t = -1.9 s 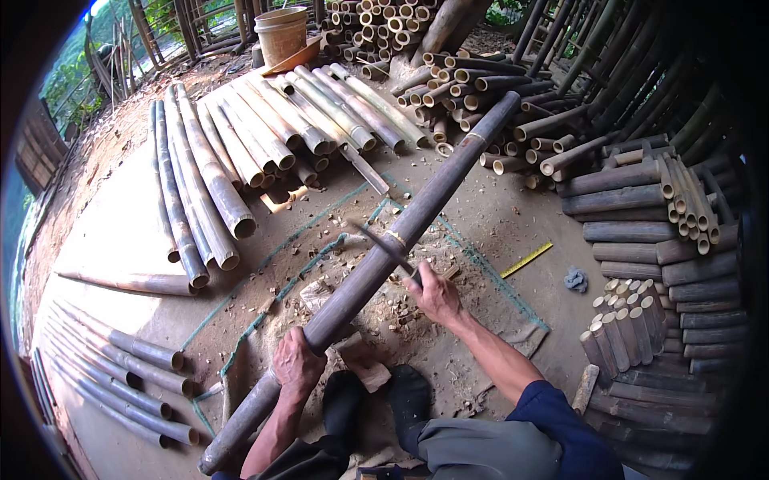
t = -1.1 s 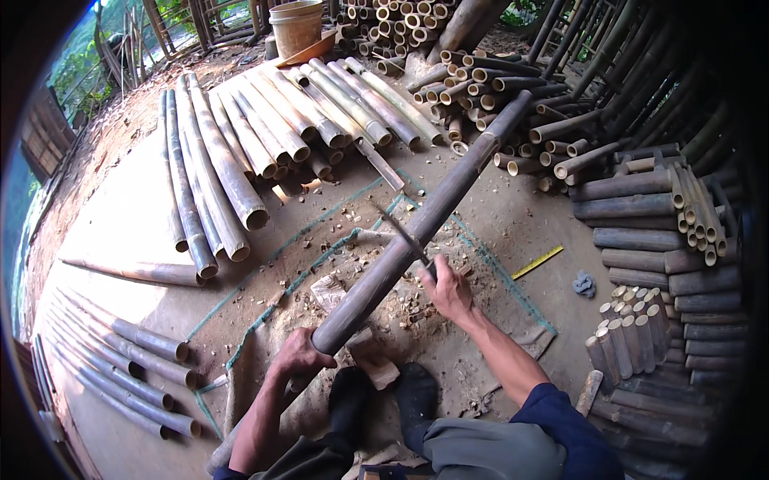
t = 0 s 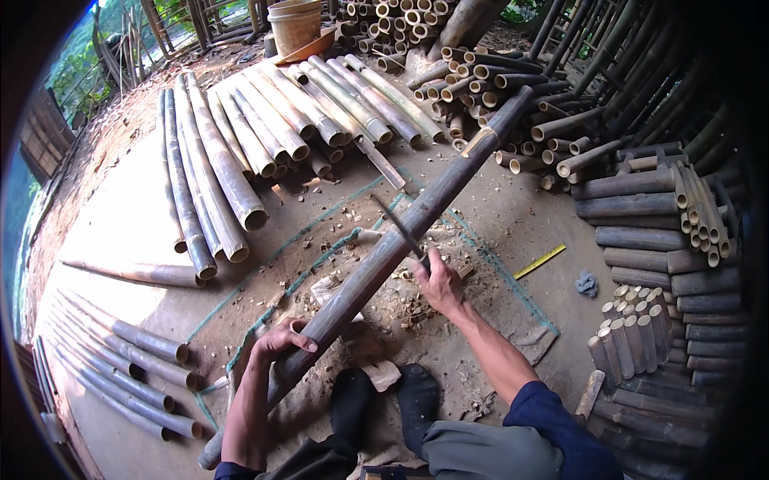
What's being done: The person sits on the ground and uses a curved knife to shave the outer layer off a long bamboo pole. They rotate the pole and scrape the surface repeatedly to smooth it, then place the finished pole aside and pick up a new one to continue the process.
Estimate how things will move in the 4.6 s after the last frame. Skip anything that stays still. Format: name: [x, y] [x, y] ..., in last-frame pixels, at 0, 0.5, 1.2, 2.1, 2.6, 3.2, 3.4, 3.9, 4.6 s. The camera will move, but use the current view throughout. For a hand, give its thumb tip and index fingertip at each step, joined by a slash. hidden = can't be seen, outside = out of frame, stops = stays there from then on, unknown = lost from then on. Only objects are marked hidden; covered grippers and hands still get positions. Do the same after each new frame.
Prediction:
long dark bamboo pole: [394, 246] [393, 246] [413, 237] [435, 238] stops
curved knife with black handle: [407, 236] [412, 227] [430, 276] [448, 270] [404, 290] [392, 289] [418, 262] [412, 269] [427, 260]
left hand: [313, 349]/[320, 332] [305, 336]/[315, 335] [267, 427]/[263, 407] [361, 342]/[336, 301] [337, 371]/[319, 352] [341, 368]/[319, 358] [342, 371]/[320, 358] [339, 380]/[324, 362] [345, 369]/[327, 354]
right hand: [411, 263]/[426, 261] [411, 263]/[426, 262] [434, 305]/[435, 316] [442, 305]/[442, 308] [421, 318]/[431, 308] [415, 306]/[428, 296] [433, 288]/[443, 277] [421, 302]/[432, 291] [438, 287]/[449, 285]

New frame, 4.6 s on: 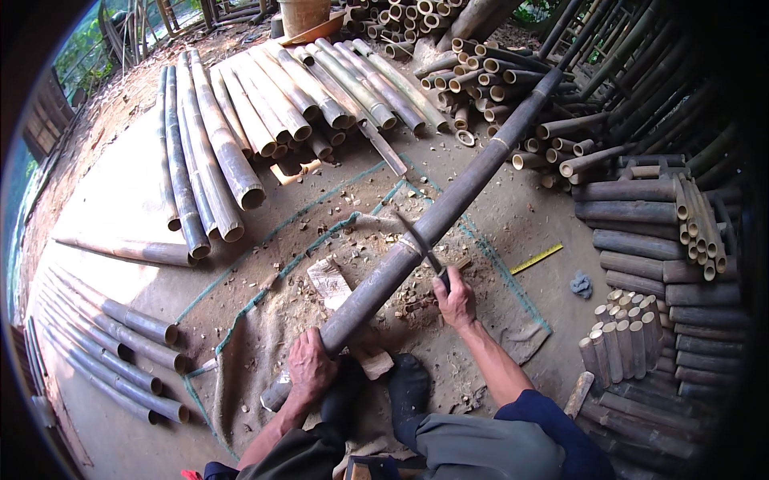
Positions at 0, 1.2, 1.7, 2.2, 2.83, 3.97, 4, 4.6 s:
long dark bamboo pole: [430, 228] [427, 226] [425, 230] [434, 222] [426, 225] [422, 233] [422, 233] [417, 243]
curved knife with black handle: [424, 250] [417, 247] [438, 244] [427, 250] [409, 255] [401, 267] [376, 288] [447, 262]
left hand: [336, 356]/[318, 340] [334, 361]/[315, 344] [333, 364]/[319, 344] [330, 369]/[323, 350] [331, 359]/[313, 346] [321, 372]/[321, 357] [319, 372]/[320, 357] [317, 374]/[295, 349]
right hand: [434, 277]/[445, 275] [420, 281]/[431, 279] [432, 276]/[442, 273] [428, 280]/[440, 280] [419, 286]/[431, 281] [407, 297]/[421, 288] [399, 307]/[413, 294] [433, 305]/[437, 290]

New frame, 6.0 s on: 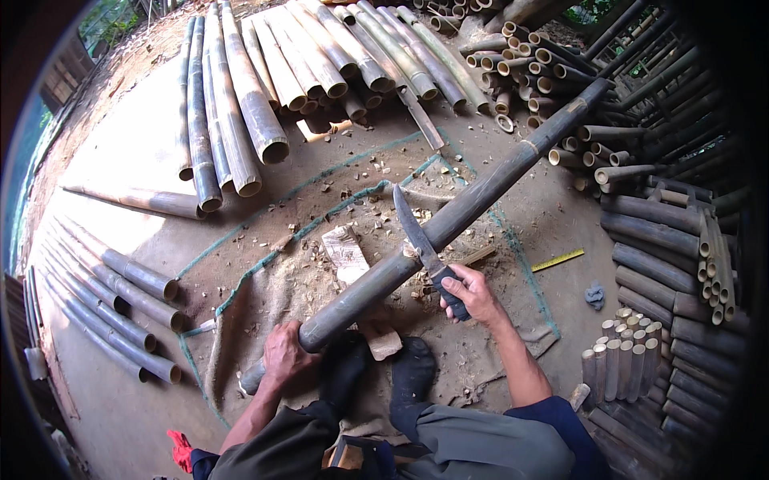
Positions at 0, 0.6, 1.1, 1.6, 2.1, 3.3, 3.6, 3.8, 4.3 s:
long dark bamboo pole: [447, 223] [438, 233] [446, 226] [447, 229] [443, 231] [437, 238] [444, 232] stops
curved knife with black handle: [427, 252] [455, 240] [429, 249] [420, 263] [374, 298] [451, 242] [422, 255] [471, 235] [417, 256]
left hand: [320, 351]/[302, 333] [322, 353]/[302, 335] [321, 351]/[301, 336] [321, 352]/[301, 336] [309, 365]/[297, 343] [312, 359]/[296, 344] [309, 363]/[295, 346] stops
right hand: [443, 279]/[441, 281] [460, 261]/[454, 267] [442, 275]/[438, 280] [428, 292]/[424, 295] [396, 323]/[396, 321] [460, 267]/[451, 272] [434, 284]/[433, 289] [476, 252]/[465, 259] [431, 282]/[432, 290]

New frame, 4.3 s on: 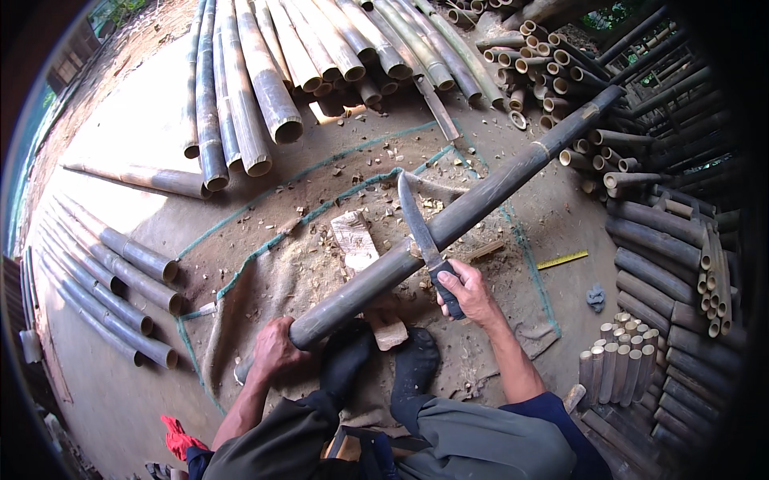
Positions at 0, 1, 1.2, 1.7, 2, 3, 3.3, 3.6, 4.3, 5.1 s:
long dark bamboo pole: [451, 223] [453, 224] [449, 227] [447, 224] [445, 224] [456, 219] [442, 231] [442, 233] [479, 205] [479, 202]
curved knife with black handle: [427, 245] [426, 246] [493, 230] [427, 247] [421, 251] [446, 244] [371, 298] [506, 241] [471, 234] [427, 266]
left hand: [307, 351]/[294, 333] [307, 352]/[294, 332] [308, 351]/[294, 333] [304, 354]/[291, 335] [303, 354]/[290, 336] [302, 357]/[288, 337] [303, 357]/[289, 338] [281, 372]/[260, 337] [305, 356]/[291, 333] [353, 318]/[337, 289]
right hand: [441, 272]/[440, 281] [439, 277]/[439, 282] [492, 247]/[481, 253] [444, 272]/[444, 280] [440, 278]/[438, 282] [454, 266]/[448, 273] [395, 323]/[397, 325] [485, 272]/[487, 266] [469, 274]/[476, 275] [425, 313]/[434, 308]

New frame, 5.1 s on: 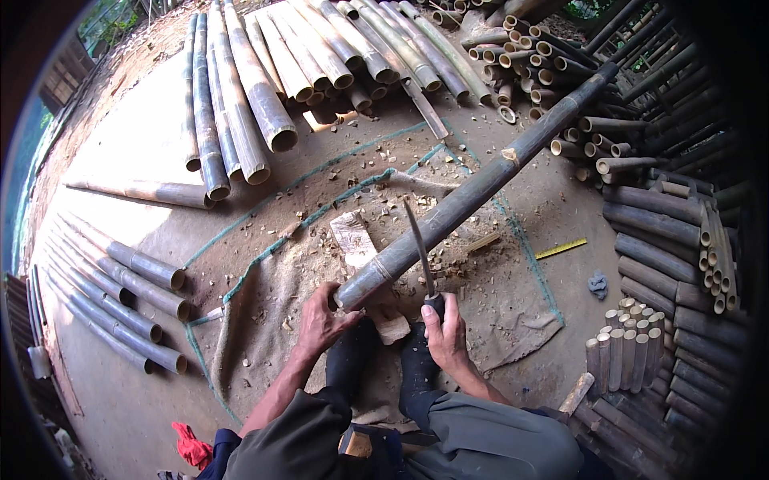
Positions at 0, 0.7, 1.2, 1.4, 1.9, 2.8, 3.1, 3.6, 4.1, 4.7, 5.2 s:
long dark bamboo pole: [471, 196] [493, 196] [498, 193] [502, 197] [505, 202] [499, 200] [501, 200] [506, 201] stops
curved knife with black handle: [424, 260] [447, 257] [420, 263] [391, 297] [412, 292] [448, 281] [384, 306] [405, 295] [411, 295] [427, 287] [421, 288]
left hand: [356, 315]/[339, 288] [390, 320]/[367, 296] [387, 322]/[372, 303] [393, 325]/[385, 308] [390, 326]/[386, 324] [396, 338]/[374, 299] [400, 331]/[380, 305] [403, 329]/[381, 305] [400, 333]/[386, 309] [397, 329]/[386, 312] [405, 332]/[397, 313]
right hand: [425, 306]/[433, 301] [439, 297]/[453, 286] [432, 307]/[447, 293] [419, 331]/[433, 305] [431, 327]/[446, 310] [446, 317]/[445, 314] [406, 338]/[422, 325] [420, 332]/[437, 316] [428, 325]/[445, 313] [443, 321]/[457, 311] [436, 320]/[451, 308]

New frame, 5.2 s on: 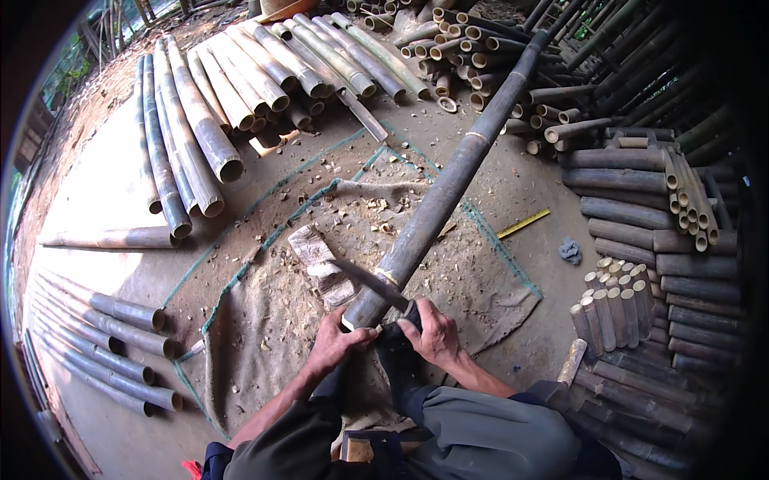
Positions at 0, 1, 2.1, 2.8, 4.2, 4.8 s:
long dark bamboo pole: [451, 184] [450, 188] [449, 185] [448, 189] [415, 164] [412, 204]
curved knife with black handle: [382, 288] [377, 300] [412, 268] [365, 309] [380, 278] [357, 277]
left hand: [375, 334]/[366, 317] [363, 325]/[363, 316] [370, 332]/[349, 312] [361, 327]/[363, 324] [306, 302]/[309, 307] [322, 319]/[325, 326]
right hand: [402, 317]/[416, 303] [407, 321]/[422, 306] [410, 306]/[424, 298] [393, 331]/[408, 312] [395, 314]/[392, 311] [380, 292]/[380, 294]

